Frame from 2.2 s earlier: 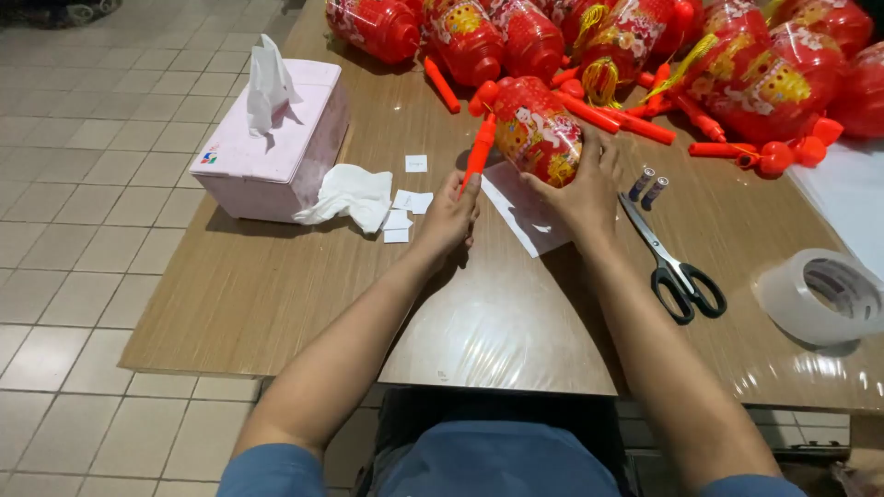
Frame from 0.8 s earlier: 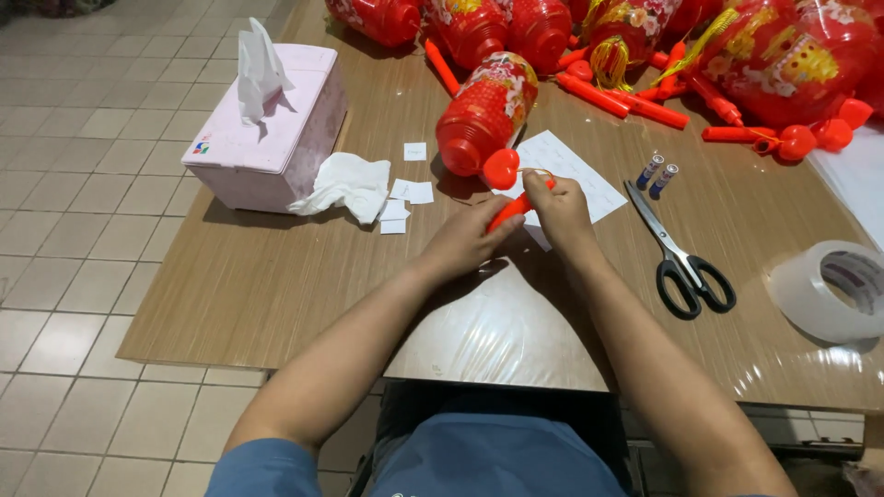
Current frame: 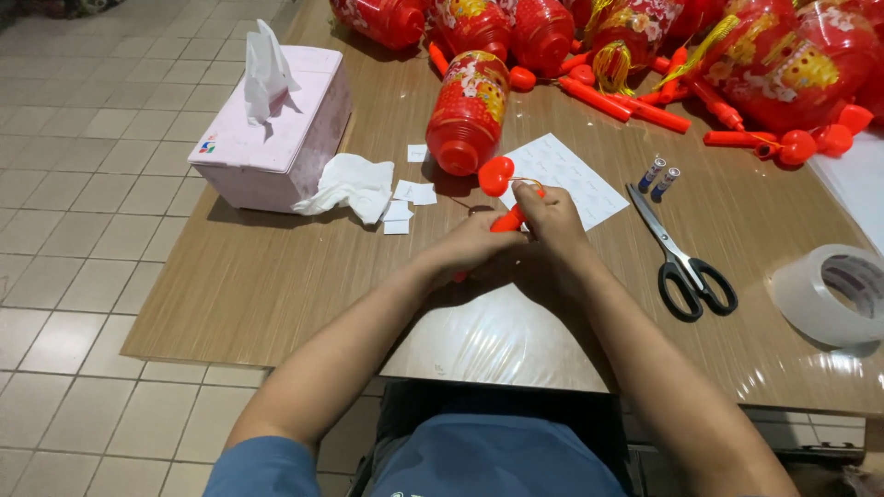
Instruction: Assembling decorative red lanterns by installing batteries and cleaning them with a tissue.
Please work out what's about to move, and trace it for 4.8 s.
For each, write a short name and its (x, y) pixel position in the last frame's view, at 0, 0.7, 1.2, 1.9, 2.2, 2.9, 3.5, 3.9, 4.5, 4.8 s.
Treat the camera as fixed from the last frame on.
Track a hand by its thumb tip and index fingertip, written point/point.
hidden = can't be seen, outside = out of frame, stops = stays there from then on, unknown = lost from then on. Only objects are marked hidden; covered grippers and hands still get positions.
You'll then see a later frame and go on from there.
red tubular lantern handle: (497, 232) (501, 226) (490, 247) (495, 246) (505, 227) (467, 210) (488, 214) (512, 234) stops
red handle screw cap: (533, 195) (532, 197) (530, 202) (534, 198) (521, 218) (491, 261) (491, 261) hidden hidden hidden
blue and silver AA battery: (664, 182) (664, 182) (664, 182) (664, 182) (664, 182) (664, 182) (672, 178) (586, 163) hidden hidden
left hand: (520, 240)/(515, 236) (515, 234)/(511, 234) (527, 228)/(511, 249) (534, 236)/(530, 237) (518, 236)/(510, 221) (481, 178)/(483, 176) (507, 193)/(510, 178) (534, 221)/(541, 202) stops
right hand: (515, 187)/(519, 219) (515, 188)/(521, 219) (509, 190)/(519, 225) (516, 186)/(530, 222) (515, 186)/(528, 220) (586, 163)/(602, 181) (668, 175)/(678, 170) (586, 161)/(588, 132) (561, 173)/(558, 153) (667, 153)/(687, 137)

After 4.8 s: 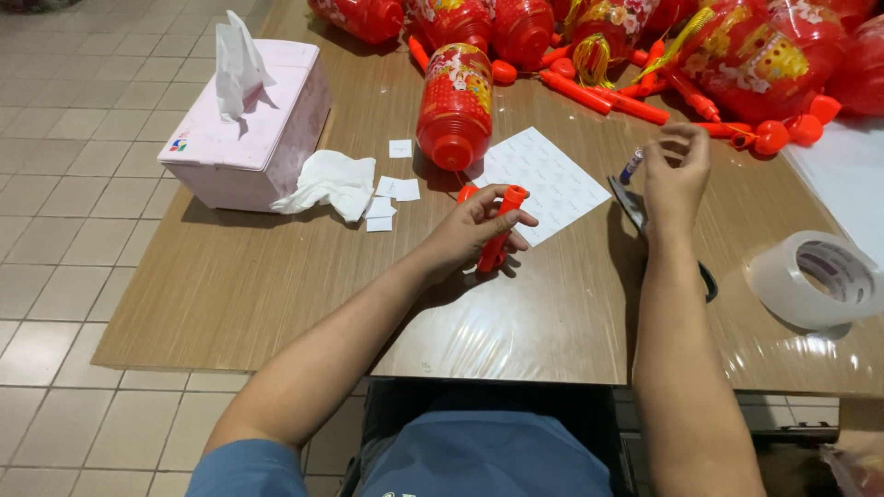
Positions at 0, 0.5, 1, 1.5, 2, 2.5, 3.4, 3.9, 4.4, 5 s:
red floral lantern: (454, 106) (454, 106) (454, 106) (454, 106) (454, 106) (469, 106) (557, 127) stops
red tubular lantern handle: (500, 231) (499, 230) (497, 233) (495, 232) (474, 198) (468, 194) (469, 183) (485, 197) (479, 208) (482, 217)
red handle screw cap: hidden hidden hidden hidden (495, 252) (598, 128) (590, 140) (517, 195) (511, 207) (508, 215)
blue and silver AA battery: (631, 166) (619, 145) (519, 173) (509, 190) (474, 156) (481, 156) (485, 163) hidden hidden hidden
left hand: (524, 214)/(532, 197) (519, 214)/(530, 193) (519, 223)/(528, 200) (516, 215)/(523, 194) (482, 178)/(492, 154) (485, 179)/(485, 150) (489, 186)/(485, 158) (490, 208)/(500, 179) (486, 221)/(489, 199) (493, 226)/(495, 214)
right hand: (651, 143)/(671, 126) (619, 139)/(630, 122) (526, 168)/(542, 140) (519, 176)/(520, 153) (503, 263)/(493, 243) (606, 134)/(585, 116) (581, 157)/(603, 131) (517, 209)/(520, 182) (516, 220)/(513, 197) (512, 227)/(508, 205)

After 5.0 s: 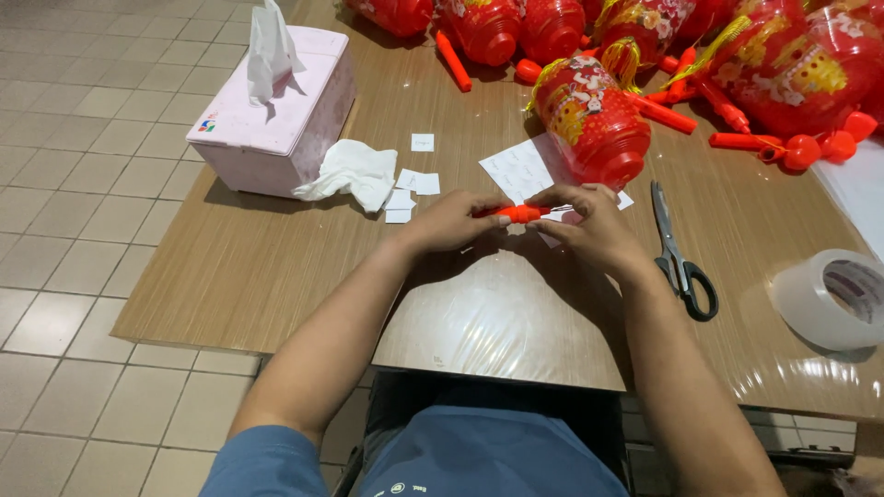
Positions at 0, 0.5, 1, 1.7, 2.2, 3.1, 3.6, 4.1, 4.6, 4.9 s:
red floral lantern: (591, 121) (591, 121) (591, 121) (591, 121) (591, 121) (591, 121) (591, 121) (591, 121) (568, 114) (533, 115)
red tubular lantern handle: (503, 214) (500, 208) (502, 213) (512, 211) (513, 214) (512, 211) (518, 218) (520, 219) (502, 204) (464, 204)
red handle screw cap: (530, 213) (526, 208) (537, 215) (536, 212) (536, 216) (539, 213) (538, 217) (539, 218) (534, 191) (536, 187)
left hand: (514, 222)/(516, 212) (516, 223)/(519, 201) (516, 230)/(517, 208) (506, 232)/(520, 208) (510, 236)/(520, 211) (515, 227)/(519, 206) (524, 235)/(527, 215) (526, 233)/(524, 215) (511, 221)/(509, 199) (482, 169)/(488, 166)
right hand: (533, 225)/(530, 204) (538, 206)/(532, 217) (531, 230)/(535, 202) (528, 225)/(527, 208) (530, 230)/(528, 209) (528, 230)/(528, 203) (533, 227)/(524, 219) (533, 226)/(527, 215) (536, 198)/(549, 173) (531, 205)/(552, 166)

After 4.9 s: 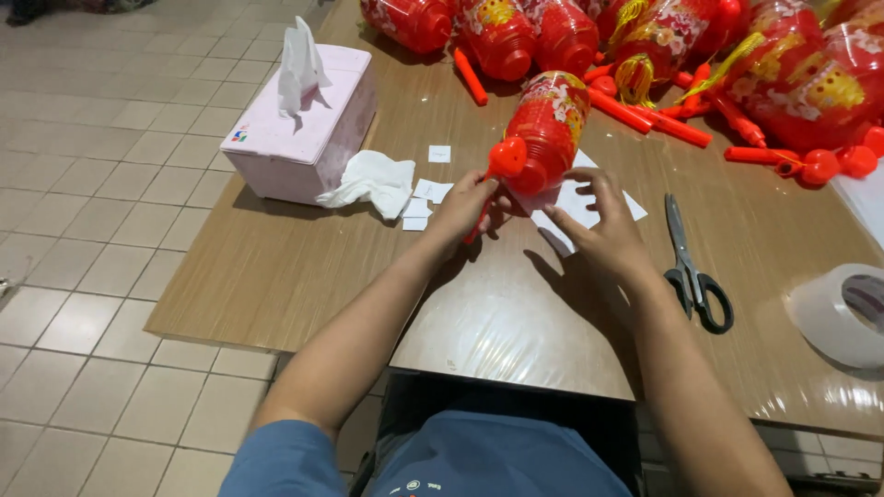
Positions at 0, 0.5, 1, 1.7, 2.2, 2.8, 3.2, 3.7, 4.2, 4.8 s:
red floral lantern: (546, 128) (542, 122) (523, 119) (542, 110) (544, 111) (530, 111) (515, 116) stops
red tubular lantern handle: (479, 214) (517, 217) (496, 190) (535, 221) (572, 218) (547, 228) (547, 229) (540, 243) (543, 230) (523, 217)
red handle screw cap: (549, 198) (551, 190) (509, 164) (546, 186) (568, 170) (523, 182) (519, 186) (509, 203) (521, 191) (506, 184)
left hand: (497, 180)/(503, 178) (532, 218)/(534, 193) (512, 195)/(502, 182) (547, 233)/(522, 192) (512, 187)/(496, 166) (504, 177)/(490, 163) (487, 161)/(506, 180) (504, 157)/(537, 202) (522, 172)/(541, 179) (526, 177)/(515, 196)
right hand: (544, 215)/(565, 178) (560, 219)/(575, 170) (531, 217)/(525, 212) (530, 204)/(522, 195) (574, 179)/(550, 197) (540, 203)/(520, 186) (537, 206)/(519, 196) (521, 215)/(505, 218) (536, 212)/(513, 225) (507, 221)/(511, 208)

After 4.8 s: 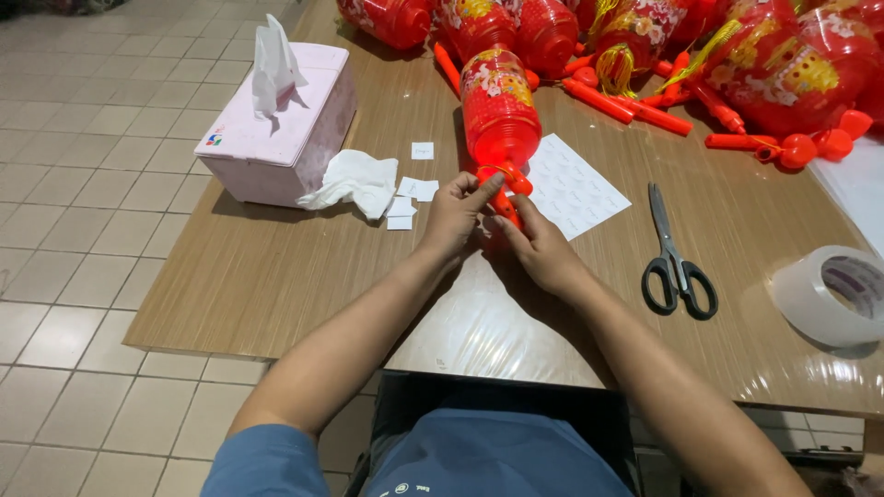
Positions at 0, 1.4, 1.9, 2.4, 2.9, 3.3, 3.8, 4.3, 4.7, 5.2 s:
red floral lantern: (499, 109) (499, 109) (499, 109) (499, 109) (499, 109) (499, 109) (499, 109) (499, 109) (463, 114) (469, 112)
red tubular lantern handle: (507, 213) (516, 223) (512, 213) (514, 216) (524, 230) (525, 230) (528, 228) (516, 233) (501, 250) (509, 243)
red handle screw cap: (489, 179) (500, 187) (491, 184) (500, 185) (502, 187) (501, 184) (505, 184) (491, 196) (470, 231) (479, 225)
left hand: (508, 172)/(498, 192) (503, 170)/(517, 171) (504, 176)/(503, 182) (513, 174)/(517, 181) (515, 175)/(522, 176) (511, 173)/(520, 172) (475, 152)/(501, 175) (460, 165)/(500, 185) (443, 141)/(485, 160) (424, 140)/(433, 143)
right hand: (491, 217)/(495, 203) (502, 208)/(494, 209) (494, 218)/(506, 208) (505, 200)/(498, 212) (507, 196)/(499, 207) (514, 200)/(505, 212) (502, 223)/(505, 213) (494, 232)/(494, 220) (490, 266)/(487, 259) (496, 258)/(498, 256)

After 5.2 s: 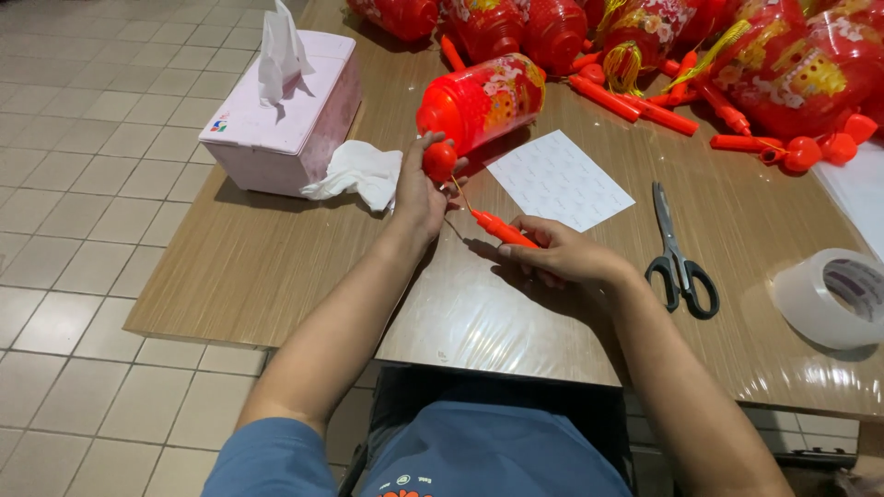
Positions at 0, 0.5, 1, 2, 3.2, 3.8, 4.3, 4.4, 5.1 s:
red floral lantern: (481, 104) (420, 94) (423, 94) (423, 94) (423, 94) (423, 94) (423, 94) (423, 94) (434, 94)
red tubular lantern handle: (514, 239) (524, 224) (532, 209) (526, 211) (529, 217) (531, 220) (527, 221) (527, 222) (531, 209)
red handle screw cap: (485, 220) (496, 202) (511, 183) (504, 188) (505, 180) stops
left hand: (430, 132)/(439, 136) (458, 150)/(455, 152) (515, 182)/(513, 183) (508, 173)/(505, 175) (507, 171)/(506, 169) (512, 169)/(513, 172) (505, 165)/(509, 169) (507, 166)/(513, 169) (513, 173)/(526, 166)
right hand: (501, 253)/(502, 252) (506, 237)/(507, 233) (515, 223)/(520, 213) (516, 224)/(518, 208) (522, 208)/(509, 203) (520, 208)/(508, 206) (516, 209)/(506, 208) (516, 211)/(509, 207) (515, 207)/(515, 215)

